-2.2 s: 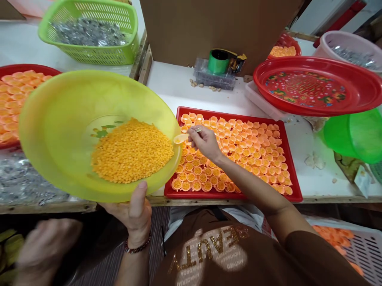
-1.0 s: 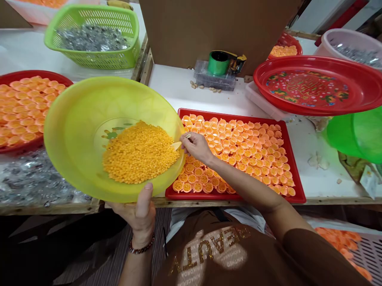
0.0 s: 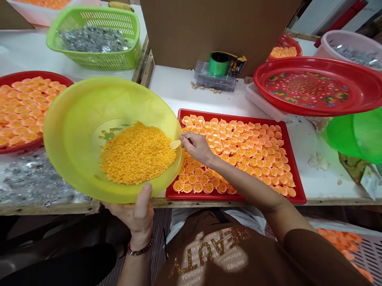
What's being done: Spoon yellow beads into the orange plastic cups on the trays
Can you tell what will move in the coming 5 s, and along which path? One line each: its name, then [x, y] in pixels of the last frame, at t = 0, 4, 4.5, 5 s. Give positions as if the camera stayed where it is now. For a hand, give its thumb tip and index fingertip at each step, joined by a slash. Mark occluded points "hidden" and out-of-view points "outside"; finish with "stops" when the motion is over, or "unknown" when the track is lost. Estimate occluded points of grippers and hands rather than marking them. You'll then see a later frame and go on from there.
yellow-green plastic bowl of beads: [113, 140] hidden [121, 133] [139, 132]
small white plastic spoon: [179, 142] [197, 139] [216, 141] [194, 145]
right hand: [180, 136]/[180, 141] [202, 131]/[202, 137] [219, 135]/[218, 140] [195, 140]/[195, 144]

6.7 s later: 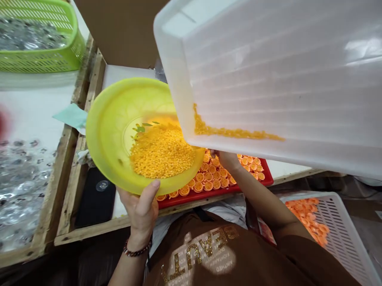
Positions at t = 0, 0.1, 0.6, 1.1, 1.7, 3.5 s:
yellow-green plastic bowl of beads: [145, 137] [148, 135] [139, 126] [129, 114] [139, 120] [147, 131]
small white plastic spoon: hidden hidden [222, 141] [227, 137] [225, 135] [207, 140]
left hand: [159, 178]/[130, 158] [160, 175]/[133, 156] [157, 168]/[132, 144] [148, 167]/[129, 140] [159, 166]/[135, 144] [165, 174]/[135, 152]
right hand: [208, 139]/[208, 147] [213, 136]/[214, 145] [230, 133]/[228, 136] [231, 131]/[230, 137] [232, 128]/[229, 133] [216, 132]/[213, 137]

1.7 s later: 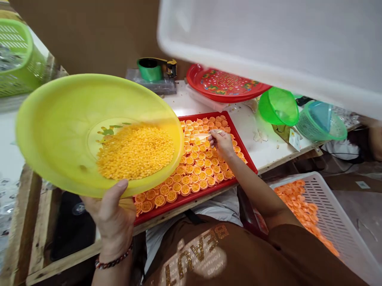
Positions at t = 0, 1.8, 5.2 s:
yellow-green plastic bowl of beads: [100, 135] [113, 145] hidden
small white plastic spoon: [204, 136] [186, 143] [188, 140]
left hand: [131, 179]/[99, 161] [141, 186]/[102, 169] unknown
right hand: [209, 128]/[209, 134] [193, 135]/[193, 140] [203, 140]/[198, 132]

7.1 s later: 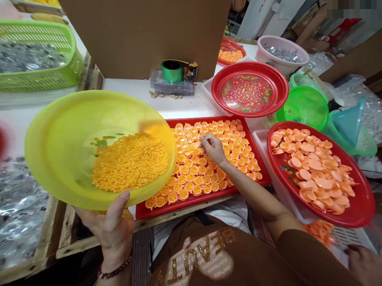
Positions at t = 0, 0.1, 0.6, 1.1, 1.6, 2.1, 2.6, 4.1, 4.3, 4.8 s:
yellow-green plastic bowl of beads: [100, 149] [97, 150] [121, 146] [95, 152] [85, 152] [118, 143] [80, 146] [84, 144] [100, 141] [48, 153]
small white plastic spoon: [196, 144] [194, 145] [179, 148] [184, 142] [190, 140] [175, 149] [192, 137] [177, 136] [167, 147] [178, 136]
left hand: [131, 187]/[85, 177] [129, 188]/[78, 179] [144, 185]/[105, 169] [127, 191]/[79, 181] [125, 192]/[72, 180] [141, 184]/[97, 169] [130, 189]/[75, 179] [129, 186]/[65, 176] [136, 185]/[81, 171] [111, 196]/[35, 192]
right hand: [200, 137]/[201, 142] [197, 142]/[198, 147] [181, 144]/[181, 148] [186, 135]/[188, 140] [193, 134]/[194, 139] [175, 142]/[178, 147] [193, 133]/[194, 136] [182, 134]/[180, 136] [167, 142]/[168, 148] [179, 130]/[180, 135]

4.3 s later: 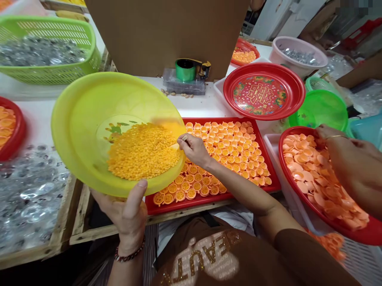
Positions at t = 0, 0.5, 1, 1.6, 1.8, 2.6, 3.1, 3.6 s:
yellow-green plastic bowl of beads: [119, 134] [71, 143] [74, 144] [85, 143] [62, 150] [90, 144] [59, 149] [87, 145]
small white plastic spoon: [178, 145] [189, 134] [189, 133] [169, 145] [177, 139] [167, 145] [180, 140] [163, 148]
left hand: [149, 180]/[100, 162] [126, 188]/[59, 179] [121, 186]/[72, 177] [129, 187]/[81, 174] [119, 193]/[54, 185] [131, 189]/[80, 178] [112, 191]/[33, 188] [127, 188]/[69, 179]
right hand: [179, 140]/[179, 145] [190, 128]/[191, 133] [192, 127]/[193, 131] [170, 137]/[172, 143] [179, 131]/[181, 136] [168, 138]/[170, 144] [183, 140]/[181, 142] [163, 141]/[165, 147]

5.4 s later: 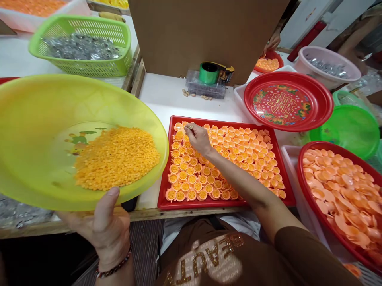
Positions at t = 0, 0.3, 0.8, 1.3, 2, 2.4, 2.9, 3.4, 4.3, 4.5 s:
yellow-green plastic bowl of beads: [72, 143] [95, 138] [112, 141] [110, 146] [108, 151] stops
small white plastic spoon: [184, 131] [183, 129] [176, 138] [183, 127] [179, 134] [184, 119] [171, 146] [192, 120] [175, 148] [187, 132]
left hand: [121, 183]/[62, 171] [137, 181]/[83, 169] [146, 179]/[99, 171] unknown
right hand: [186, 128]/[186, 133] [188, 122]/[188, 127] [179, 129]/[181, 136] [184, 126]/[182, 129] [182, 126]/[184, 131] [185, 114]/[185, 119] [173, 140]/[175, 146] [194, 113]/[194, 119] [175, 140]/[178, 146] [189, 124]/[191, 129]

